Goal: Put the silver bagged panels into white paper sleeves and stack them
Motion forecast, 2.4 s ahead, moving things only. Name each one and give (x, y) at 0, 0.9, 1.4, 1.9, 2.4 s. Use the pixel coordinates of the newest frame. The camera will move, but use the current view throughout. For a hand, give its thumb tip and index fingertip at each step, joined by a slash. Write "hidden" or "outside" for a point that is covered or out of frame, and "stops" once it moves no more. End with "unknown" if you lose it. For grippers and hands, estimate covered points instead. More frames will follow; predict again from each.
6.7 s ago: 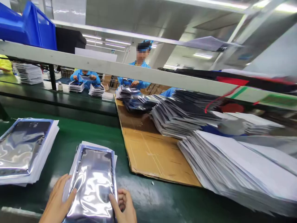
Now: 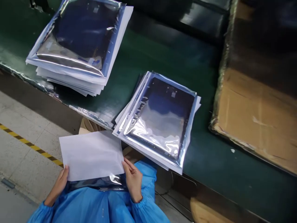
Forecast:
white paper sleeve: (92, 156) (87, 160) (168, 144) outside outside
left hand: (71, 163)/(73, 166) (68, 182)/(64, 184) unknown
right hand: (123, 162)/(123, 158) (112, 166)/(113, 161) unknown

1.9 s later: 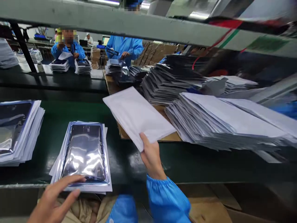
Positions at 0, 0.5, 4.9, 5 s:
white paper sleeve: (138, 116) (137, 129) stops
silver bagged panel: (85, 152) (85, 152) outside outside
right hand: (140, 132)/(142, 129) (114, 156)/(114, 153) (83, 213)/(78, 208) (81, 211)/(78, 206)

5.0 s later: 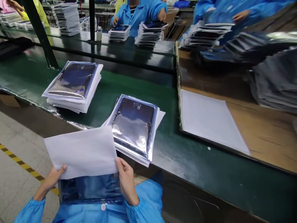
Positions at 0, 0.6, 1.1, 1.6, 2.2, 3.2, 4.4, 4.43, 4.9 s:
silver bagged panel: (90, 188) (99, 208) (111, 197) (113, 178) (111, 182) hidden hidden hidden hidden
white paper sleeve: (84, 152) (93, 180) (91, 178) (91, 172) (95, 170) (94, 171) (81, 167) (81, 167) (86, 164)
left hand: (68, 164)/(67, 160) (74, 190)/(77, 188) (71, 204)/(71, 185) (71, 184)/(71, 186) (80, 169)/(78, 167) (75, 170)/(76, 168) unknown
right hand: (117, 159)/(113, 156) (122, 188)/(119, 185) (119, 188)/(119, 178) (121, 168)/(121, 167) (123, 169)/(126, 169) (123, 176)/(123, 174) (124, 172)/(124, 173) (122, 172)/(121, 173) (120, 170)/(120, 172)

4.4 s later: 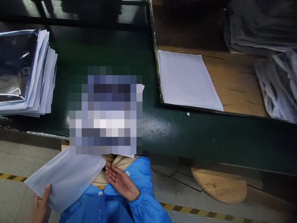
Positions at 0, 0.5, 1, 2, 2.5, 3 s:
white paper sleeve: (67, 177) (69, 177) (67, 174) (105, 144) (210, 66) (212, 65)
right hand: (110, 166)/(110, 167) (108, 165)/(109, 164) (110, 164)/(111, 163) (221, 204)/(172, 169) (182, 84)/(194, 81) (177, 107)/(173, 105)

